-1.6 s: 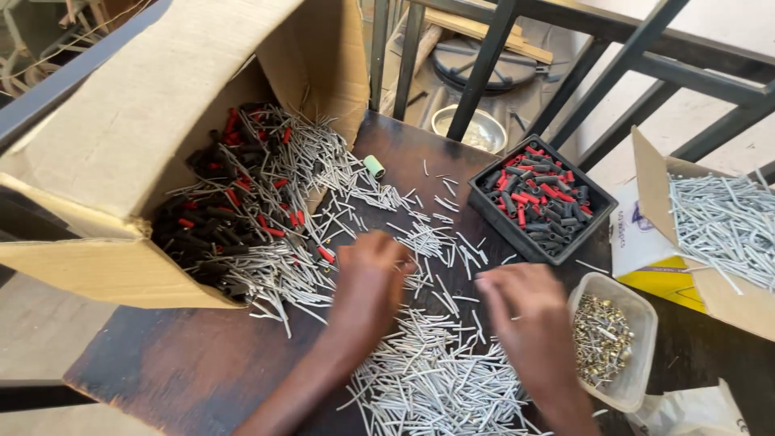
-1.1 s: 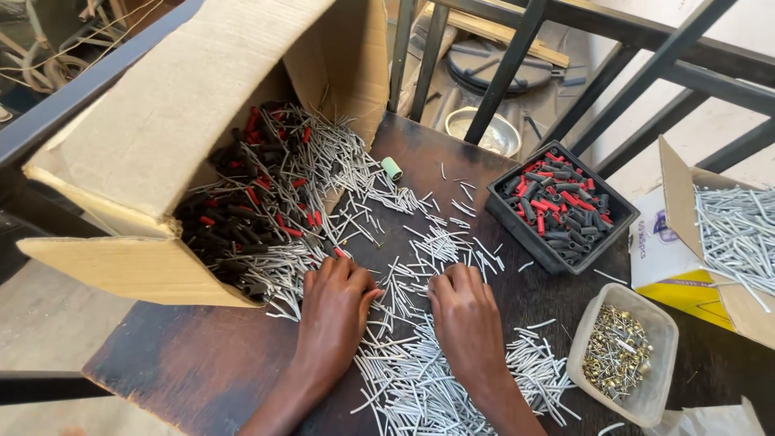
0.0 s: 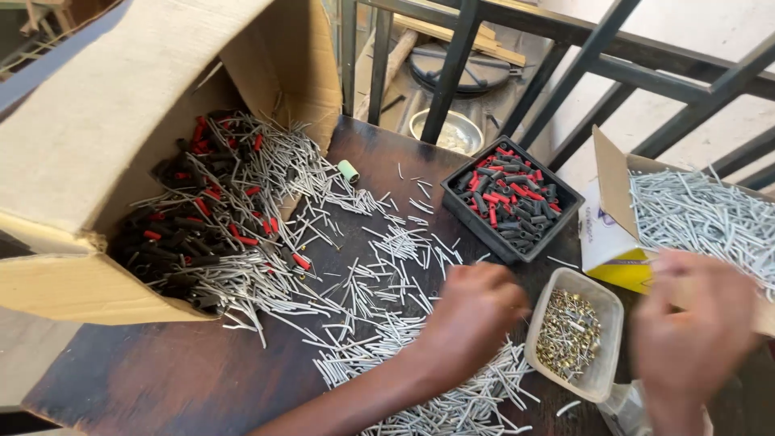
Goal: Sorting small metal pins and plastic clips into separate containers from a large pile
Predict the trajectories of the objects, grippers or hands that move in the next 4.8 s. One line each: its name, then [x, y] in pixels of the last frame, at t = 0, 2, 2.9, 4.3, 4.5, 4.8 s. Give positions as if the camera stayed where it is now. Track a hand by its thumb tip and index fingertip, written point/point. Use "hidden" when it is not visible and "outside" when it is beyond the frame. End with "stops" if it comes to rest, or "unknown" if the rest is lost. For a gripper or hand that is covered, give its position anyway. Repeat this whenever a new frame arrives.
left hand: [516, 312]/[515, 312] [502, 295]/[495, 300] [306, 266]/[301, 272] [419, 197]/[413, 184] [322, 220]/[316, 215] [341, 282]/[336, 272]

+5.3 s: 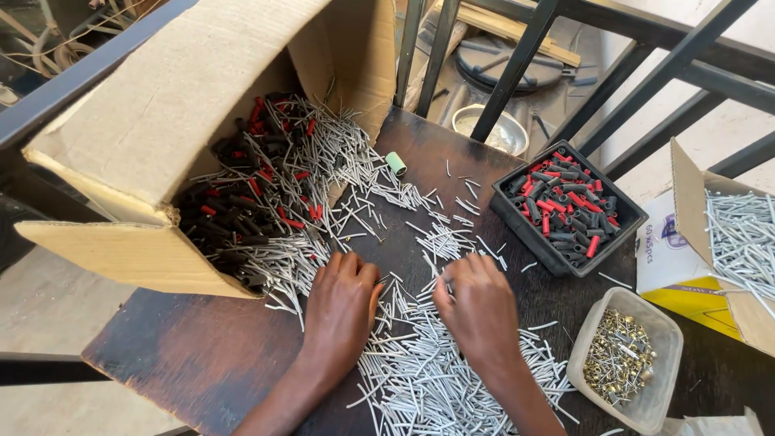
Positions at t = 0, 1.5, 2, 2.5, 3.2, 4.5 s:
left hand: [380, 288]/[372, 282] [664, 365]/[670, 365] [387, 275]/[388, 268] [388, 282]/[383, 278] [523, 355]/[516, 345] [399, 302]/[395, 288]

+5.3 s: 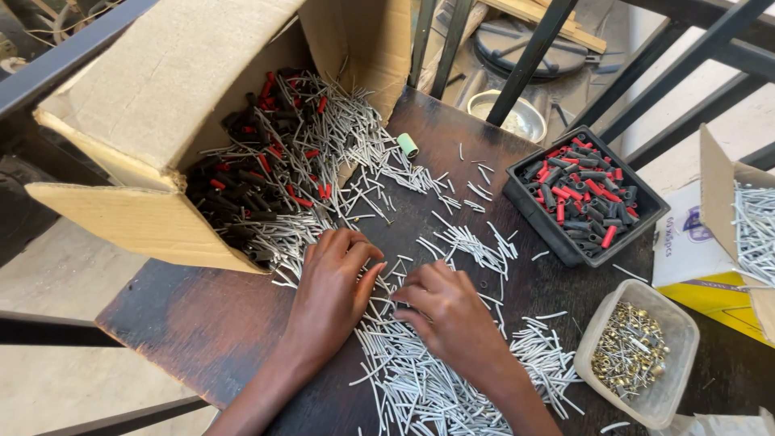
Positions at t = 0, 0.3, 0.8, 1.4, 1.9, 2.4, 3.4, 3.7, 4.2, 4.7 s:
left hand: [382, 268]/[380, 257] [365, 302]/[361, 291] [381, 288]/[381, 272] [379, 280]/[378, 273] [386, 281]/[383, 275] [401, 285]/[398, 283] [560, 341]/[578, 310] [399, 292]/[395, 279] [437, 295]/[425, 291] [702, 386]/[677, 356]
right hand: [393, 315]/[392, 298] [389, 309]/[388, 279] [411, 318]/[414, 310] [445, 278]/[446, 270] [422, 278]/[430, 281] [585, 234]/[582, 228] [774, 248]/[769, 245] [485, 261]/[487, 237] [509, 254]/[514, 256] unknown

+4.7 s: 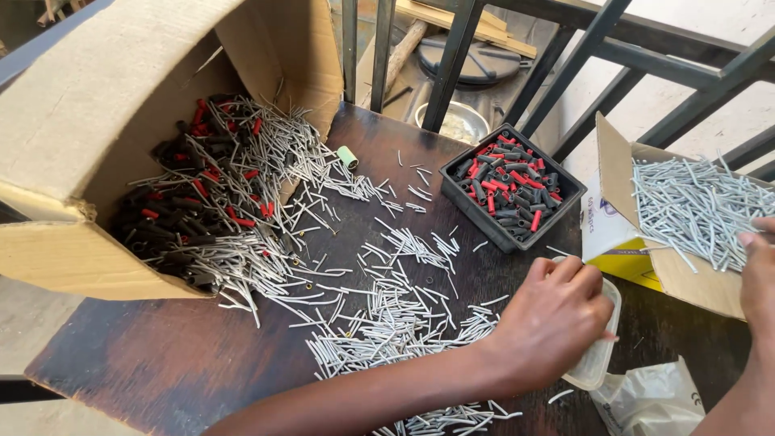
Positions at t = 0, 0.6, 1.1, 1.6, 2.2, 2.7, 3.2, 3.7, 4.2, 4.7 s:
left hand: [615, 339]/[594, 317] [347, 280]/[340, 262] [324, 284]/[319, 280] [317, 286]/[311, 284] [566, 338]/[563, 333] [375, 256]/[371, 247] [343, 234]/[334, 237] [390, 267]/[393, 259] [523, 302]/[526, 295] [513, 324]/[516, 305]

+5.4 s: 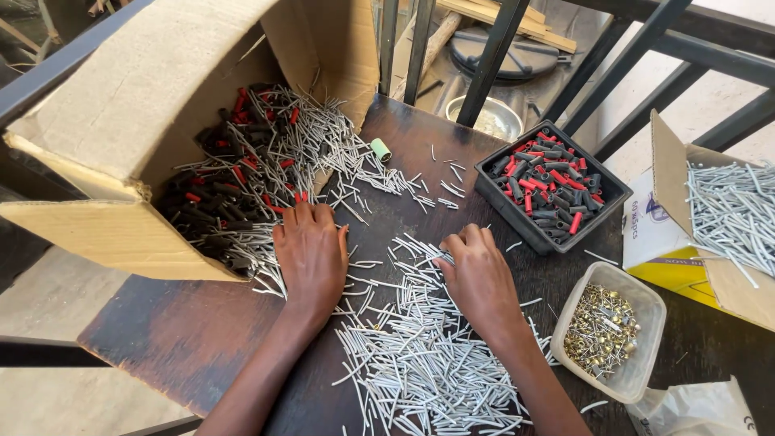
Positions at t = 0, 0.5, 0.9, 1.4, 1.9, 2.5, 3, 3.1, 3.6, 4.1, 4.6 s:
long grey-white pin: hidden hidden [454, 263] [632, 220] hidden hidden hidden hidden hidden hidden hidden
left hand: [343, 231]/[328, 223] [341, 224]/[331, 231] [431, 265]/[424, 265] [520, 322]/[508, 320] [579, 357]/[585, 334] [421, 282]/[414, 279] [419, 254]/[414, 260] [423, 254]/[419, 260] [431, 262]/[427, 265] [563, 311]/[549, 304] [520, 278]/[519, 269]
right hand: [437, 264]/[445, 254] [439, 263]/[445, 262] [482, 268]/[485, 268] [676, 220]/[671, 220] [767, 208]/[762, 214] [473, 266]/[472, 262] [458, 288]/[461, 289] [464, 289]/[464, 286] [506, 272]/[502, 269] unknown

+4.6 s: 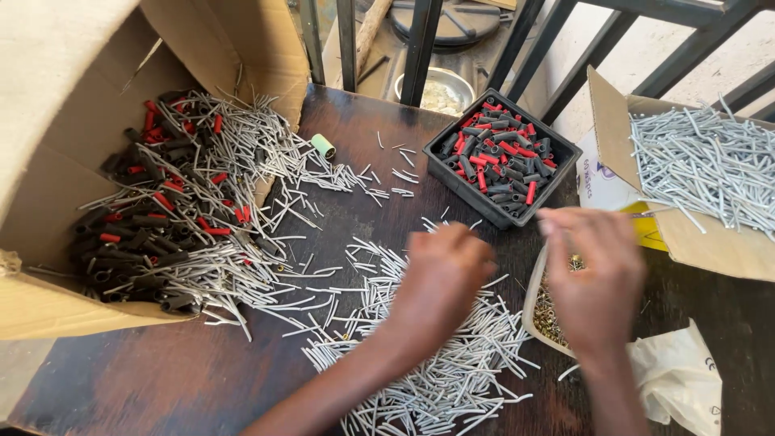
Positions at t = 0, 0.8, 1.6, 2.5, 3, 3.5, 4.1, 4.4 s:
dark grey plastic sleeve: hidden hidden [435, 287] [491, 277] hidden hidden hidden hidden
left hand: [488, 270]/[486, 260] [414, 245]/[405, 242] [410, 244]/[409, 244] [430, 246]/[434, 240] [553, 294]/[562, 290] [451, 219]/[451, 205] [369, 260]/[362, 239] [366, 236]/[358, 236]
right hand: [545, 222]/[537, 216] [433, 284]/[439, 287] [431, 297]/[438, 291] [477, 277]/[479, 268] [688, 263]/[701, 255] [714, 172]/[727, 157] [420, 263]/[408, 237] [398, 263]/[400, 252]

